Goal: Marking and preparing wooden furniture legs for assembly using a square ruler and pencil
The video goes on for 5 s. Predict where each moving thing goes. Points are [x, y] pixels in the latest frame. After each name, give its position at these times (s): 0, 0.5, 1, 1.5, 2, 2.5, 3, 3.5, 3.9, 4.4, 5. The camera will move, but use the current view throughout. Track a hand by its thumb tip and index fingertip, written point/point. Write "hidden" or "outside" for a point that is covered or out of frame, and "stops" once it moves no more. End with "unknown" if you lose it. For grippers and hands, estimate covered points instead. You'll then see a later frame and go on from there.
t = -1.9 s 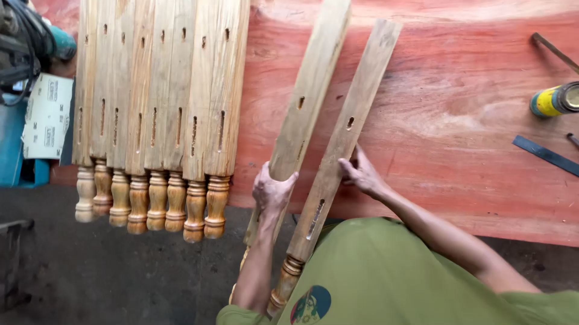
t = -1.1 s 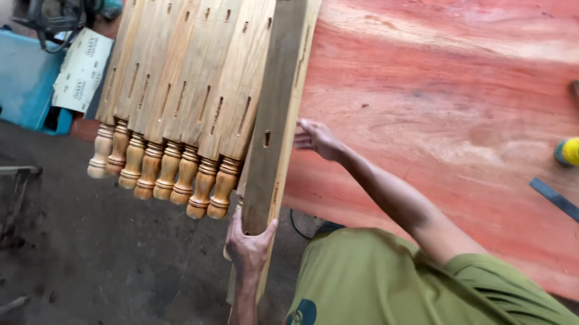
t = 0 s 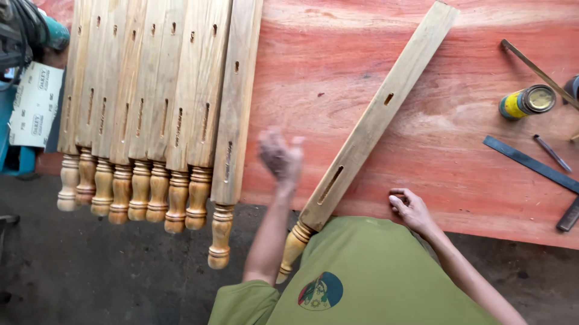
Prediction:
wooden furniture leg with turned foot: [364, 140] [364, 140] [364, 140] [364, 140] [364, 140] [364, 140] [347, 151] [328, 178] [339, 180] [342, 181] [346, 180]
wooden furniture leg with turned foot: [234, 113] [234, 109] [233, 106] [243, 120] [197, 101] [220, 156] stops
metal try square: [546, 172] [546, 172] [546, 172] [546, 172] [546, 172] [546, 172] [546, 172] [546, 172] [533, 165] [533, 174] [362, 172]
slim silver pen: [553, 153] [553, 153] [553, 153] [553, 153] [553, 153] [553, 153] [553, 153] [548, 143] [543, 161] hidden hidden
left hand: [299, 137]/[275, 127] [248, 134]/[220, 128] [246, 134]/[220, 127] [258, 148]/[230, 140] [215, 133]/[183, 124] [242, 112]/[208, 109] [364, 162]/[342, 134] [338, 193]/[325, 165] [349, 200]/[344, 168] [458, 145]/[439, 122] [381, 175]/[387, 179]
right hand: [390, 197]/[390, 190] [392, 194]/[392, 190] [393, 190]/[391, 192] [394, 188]/[392, 192] [391, 187]/[392, 194] [420, 193]/[417, 196] [565, 197]/outside [565, 150]/[572, 146] [542, 177]/[559, 158] [553, 185]/[559, 179] [379, 197]/[388, 195]

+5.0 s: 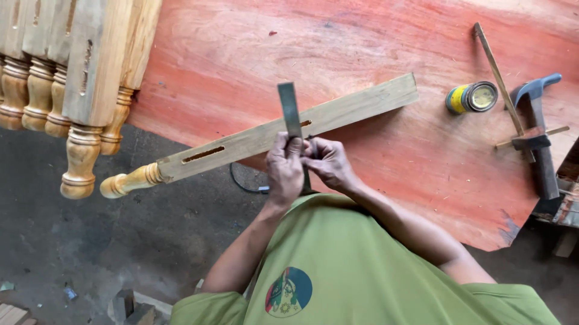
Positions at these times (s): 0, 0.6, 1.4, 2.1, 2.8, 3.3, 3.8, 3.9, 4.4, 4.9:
wooden furniture leg with turned foot: [264, 138] [264, 138] [264, 138] [264, 138] [264, 138] [264, 138] [264, 138] [264, 138] [273, 134] [287, 147]
metal try square: [294, 131] [245, 124] [249, 127] [247, 128] [247, 128] [247, 127] [247, 125] [267, 109] [347, 115] [337, 127]
slim silver pen: hidden [340, 106] [369, 109] [340, 130] [338, 128] [337, 127] [356, 126] [375, 143] hidden hidden
left hand: [294, 136]/[301, 142] [280, 113]/[284, 105] [283, 116]/[286, 106] [282, 116]/[285, 106] [282, 115]/[285, 105] [282, 115]/[285, 106] [284, 108]/[280, 94] [280, 91]/[279, 84] [319, 113]/[307, 98] [296, 168]/[302, 135]
right hand: [295, 160]/[304, 160] [331, 106]/[331, 94] [367, 88]/[347, 96] [329, 116]/[333, 119] [328, 113]/[333, 119] [328, 113]/[332, 119] [344, 108]/[347, 112] [366, 118]/[355, 135] [366, 154]/[361, 157] [348, 172]/[346, 174]

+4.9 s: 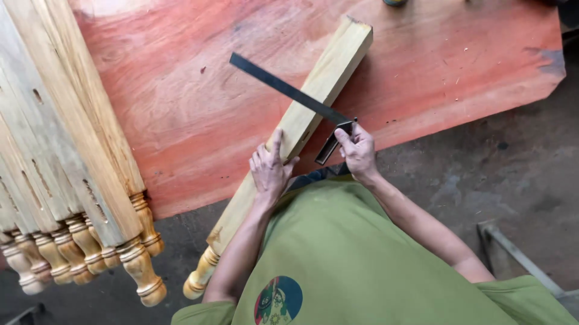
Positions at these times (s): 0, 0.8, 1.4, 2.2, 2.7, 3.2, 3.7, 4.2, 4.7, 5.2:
wooden furniture leg with turned foot: [279, 149] [293, 141] [294, 140] [293, 140] [292, 145] [282, 165] [280, 169] [277, 171] [266, 154] [265, 149]
metal try square: [308, 101] [298, 111] [297, 107] [297, 107] [295, 108] [289, 106] [294, 108] [330, 59] [401, 20] [405, 27]
slim silver pen: hidden [333, 135] [337, 129] [337, 127] [355, 112] [321, 110] [354, 126] [395, 102] [438, 76] [440, 74]
left hand: [298, 159]/[278, 130] [319, 155]/[318, 125] [318, 154]/[320, 122] [318, 152]/[320, 120] [317, 152]/[317, 123] [316, 156]/[317, 125] [319, 155]/[318, 124] [315, 150]/[288, 126] [294, 147]/[272, 117] [280, 132]/[265, 116]
right hand: [338, 130]/[339, 133] [320, 135]/[319, 137] [323, 130]/[322, 132] [324, 129]/[322, 131] [354, 115]/[350, 122] [313, 116]/[304, 111] [343, 130]/[339, 129] [363, 88]/[361, 99] [423, 80]/[418, 96] [425, 82]/[420, 88]

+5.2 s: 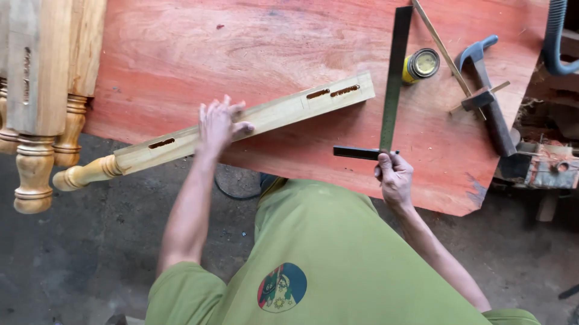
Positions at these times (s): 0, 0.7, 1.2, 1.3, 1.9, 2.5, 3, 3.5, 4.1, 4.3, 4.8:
metal try square: [392, 104] [296, 118] [300, 112] [301, 111] [306, 110] [303, 112] [300, 114] stops
slim silver pen: [395, 155] [394, 113] [388, 98] [387, 97] [389, 97] [386, 97] [362, 106] [335, 115] [335, 124] stops
left hand: [249, 123]/[245, 101] [263, 109]/[263, 111] [262, 108]/[249, 105] [263, 108]/[253, 104] [263, 110]/[253, 104] [263, 109]/[254, 102] [263, 110]/[251, 102] [267, 110]/[255, 106] stops
right hand: [382, 154]/[377, 157] [378, 107]/[386, 99] [374, 93]/[378, 89] [374, 92]/[378, 89] [376, 91]/[380, 86] [372, 93]/[374, 89] [375, 87]/[383, 80] [316, 111]/[313, 112] [317, 122]/[318, 119] stops

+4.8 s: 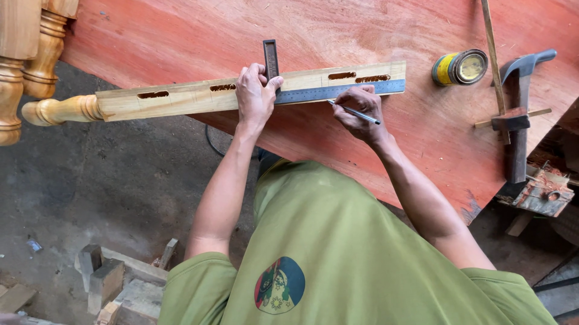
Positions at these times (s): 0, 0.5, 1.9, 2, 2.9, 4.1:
slim silver pen: [355, 113] [353, 112] [330, 137] [330, 140] [349, 128] [342, 123]
left hand: [282, 79]/[267, 75] [282, 80]/[267, 75] [303, 64]/[293, 61] [301, 64]/[297, 63] [305, 72]/[304, 53] [308, 72]/[304, 56]
right hand: [335, 105]/[336, 104] [334, 105]/[335, 105] [320, 130]/[313, 137] [322, 133]/[315, 142] [346, 133]/[346, 123] [341, 127]/[338, 117]

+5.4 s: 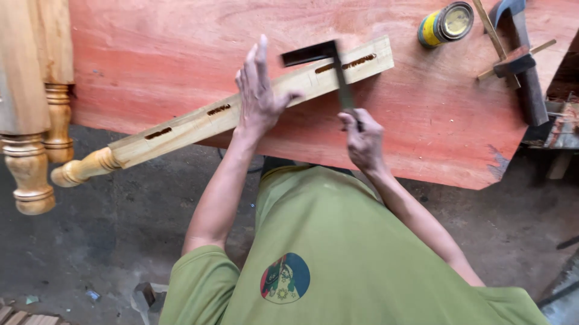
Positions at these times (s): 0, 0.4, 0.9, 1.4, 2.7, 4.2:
wooden furniture leg with turned foot: [233, 115] [233, 127] [227, 107] [235, 90] [243, 88] [234, 93]
metal try square: [342, 81] [373, 93] [298, 88] [306, 84] [308, 81] [310, 80]
slim silver pen: [358, 124] [377, 140] [319, 125] [352, 99] [324, 73] [330, 111]
left hand: [307, 97]/[261, 40] [286, 121]/[282, 89] [280, 78]/[281, 61] [288, 70]/[289, 53] stops
right hand: [346, 115]/[340, 116] [375, 122]/[361, 132] [310, 112]/[306, 127] [362, 94]/[348, 100] [325, 81]/[322, 71] [314, 106]/[318, 95]

